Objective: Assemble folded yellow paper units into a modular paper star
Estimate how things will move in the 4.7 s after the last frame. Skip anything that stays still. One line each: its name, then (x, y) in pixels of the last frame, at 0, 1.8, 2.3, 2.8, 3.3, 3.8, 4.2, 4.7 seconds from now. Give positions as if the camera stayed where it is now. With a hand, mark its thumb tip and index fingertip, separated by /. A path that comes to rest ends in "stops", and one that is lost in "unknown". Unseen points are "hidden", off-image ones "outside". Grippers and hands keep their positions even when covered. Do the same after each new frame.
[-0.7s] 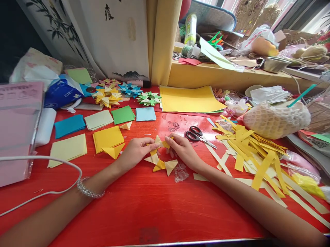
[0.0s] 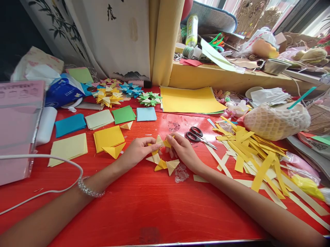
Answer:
modular yellow paper star: (162, 158) (146, 142) (156, 142) (156, 145) (155, 149) (161, 148) (162, 138) (161, 139)
pale yellow folded paper unit: (127, 126) hidden (158, 128) (162, 134) (164, 136) (169, 128) (170, 129) (168, 133)
left hand: (162, 144)/(160, 151) (137, 126)/(140, 131) (147, 129)/(146, 130) (152, 133)/(151, 130) (153, 134)/(152, 134) (156, 139)/(156, 135) (151, 136)/(150, 132) (152, 137)/(152, 134)

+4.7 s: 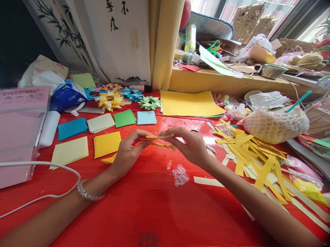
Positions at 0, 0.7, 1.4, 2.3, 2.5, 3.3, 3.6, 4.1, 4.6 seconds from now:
modular yellow paper star: (161, 143) (161, 144) (161, 146) (162, 149) (162, 149) (162, 150) (163, 150) (161, 159) (161, 160)
pale yellow folded paper unit: (167, 137) (167, 134) (166, 135) (167, 138) (166, 139) (165, 140) (167, 135) (164, 141) (163, 142)
left hand: (152, 141)/(152, 137) (152, 141)/(152, 139) (152, 143)/(151, 138) (156, 146)/(156, 141) (155, 146)/(156, 142) (156, 147)/(158, 142) (158, 146)/(157, 143) (159, 147)/(158, 152) (161, 150)/(159, 153)
right hand: (169, 139)/(163, 136) (168, 137)/(166, 134) (168, 138)/(166, 135) (166, 139)/(162, 141) (167, 140)/(161, 142) (166, 141)/(159, 142) (166, 138)/(162, 141) (162, 143)/(162, 153) (162, 146)/(164, 148)

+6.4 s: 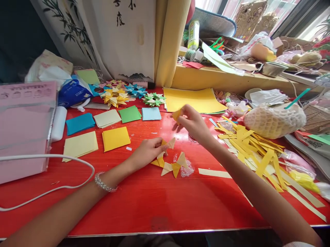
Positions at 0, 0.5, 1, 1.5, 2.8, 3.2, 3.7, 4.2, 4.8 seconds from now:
modular yellow paper star: (169, 160) (168, 158) (169, 159) (168, 159) (168, 159) (168, 159) (169, 160) (168, 159) (170, 148)
pale yellow folded paper unit: (171, 143) (170, 142) (171, 142) (172, 143) (171, 142) (171, 143) (171, 143) (171, 143) (166, 133)
bright yellow folded paper unit: (177, 115) (183, 127) (184, 126) (188, 126) (181, 128) (184, 128) (182, 130) (181, 130) (177, 138)
left hand: (170, 146)/(167, 153) (169, 144)/(167, 150) (170, 144)/(167, 151) (170, 145)/(166, 151) (170, 145)/(166, 151) (170, 145)/(166, 152) (170, 145)/(166, 152) (170, 145)/(166, 152) (166, 138)/(164, 138)
right hand: (177, 120)/(179, 119) (184, 131)/(180, 124) (187, 127)/(181, 130) (183, 131)/(182, 125) (182, 133)/(178, 130) (181, 137)/(177, 127) (183, 132)/(179, 125) (182, 133)/(178, 129) (178, 139)/(176, 138)

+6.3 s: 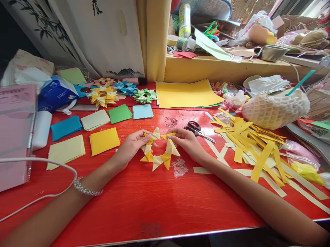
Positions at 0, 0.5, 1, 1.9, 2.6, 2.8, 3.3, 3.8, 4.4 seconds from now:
bright yellow folded paper unit: (167, 136) (166, 138) (166, 138) (166, 143) (159, 130) (158, 132) (157, 133) stops
left hand: (153, 135)/(155, 138) (156, 137)/(156, 139) (156, 139)/(156, 140) (159, 143)/(157, 145) (153, 135)/(152, 133) (157, 139)/(156, 137) stops
right hand: (169, 136)/(167, 137) (169, 137)/(167, 137) (168, 138)/(166, 139) (167, 140)/(163, 134) (170, 137)/(165, 140) (171, 136)/(168, 142) (173, 134)/(172, 141) (173, 134)/(172, 142) (171, 137)/(170, 145)

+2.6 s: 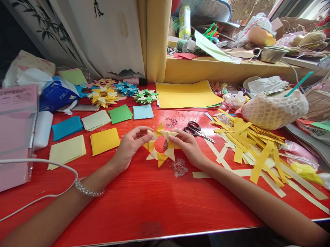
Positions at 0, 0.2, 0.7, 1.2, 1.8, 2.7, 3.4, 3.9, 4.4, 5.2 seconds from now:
modular yellow paper star: (161, 145) (163, 146) (165, 145) (165, 145) (164, 148) (164, 149) (164, 150) (164, 151) (164, 152) (165, 154)
bright yellow folded paper unit: (160, 130) (158, 132) (158, 133) (157, 133) (157, 135) (157, 136) (157, 137) (158, 138) stops
left hand: (154, 135)/(153, 133) (157, 139)/(156, 137) (156, 139)/(155, 138) (157, 140)/(156, 138) (157, 139)/(156, 139) (156, 140)/(155, 141) (157, 140)/(156, 141) (158, 140)/(158, 143) (157, 141)/(158, 144) (158, 142)/(155, 149)
right hand: (171, 137)/(166, 140) (172, 136)/(169, 142) (173, 134)/(172, 141) (173, 134)/(172, 142) (171, 137)/(171, 145) (169, 138)/(171, 145) (169, 139)/(168, 144) (168, 139)/(164, 142) (168, 140)/(165, 145) (166, 141)/(166, 148)

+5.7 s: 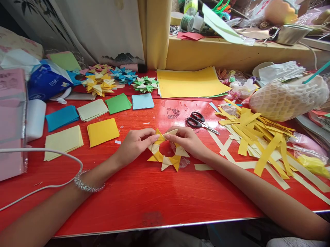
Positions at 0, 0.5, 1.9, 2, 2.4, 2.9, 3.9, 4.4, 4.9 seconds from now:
modular yellow paper star: (167, 149) (166, 148) (161, 118) (161, 120) (160, 121) (160, 124) (162, 142) (163, 145) (159, 141)
left hand: (160, 136)/(154, 144) (160, 135)/(158, 141) (154, 126)/(154, 129) (157, 130)/(156, 133) (159, 132)/(157, 135) (150, 126)/(155, 120) (157, 129)/(158, 130) (159, 132)/(160, 134) (156, 127)/(157, 131)
right hand: (167, 136)/(170, 145) (167, 133)/(169, 145) (169, 129)/(168, 135) (168, 129)/(169, 135) (168, 131)/(170, 136) (180, 116)/(167, 120) (169, 130)/(164, 129) (167, 131)/(166, 137) (167, 131)/(164, 134)

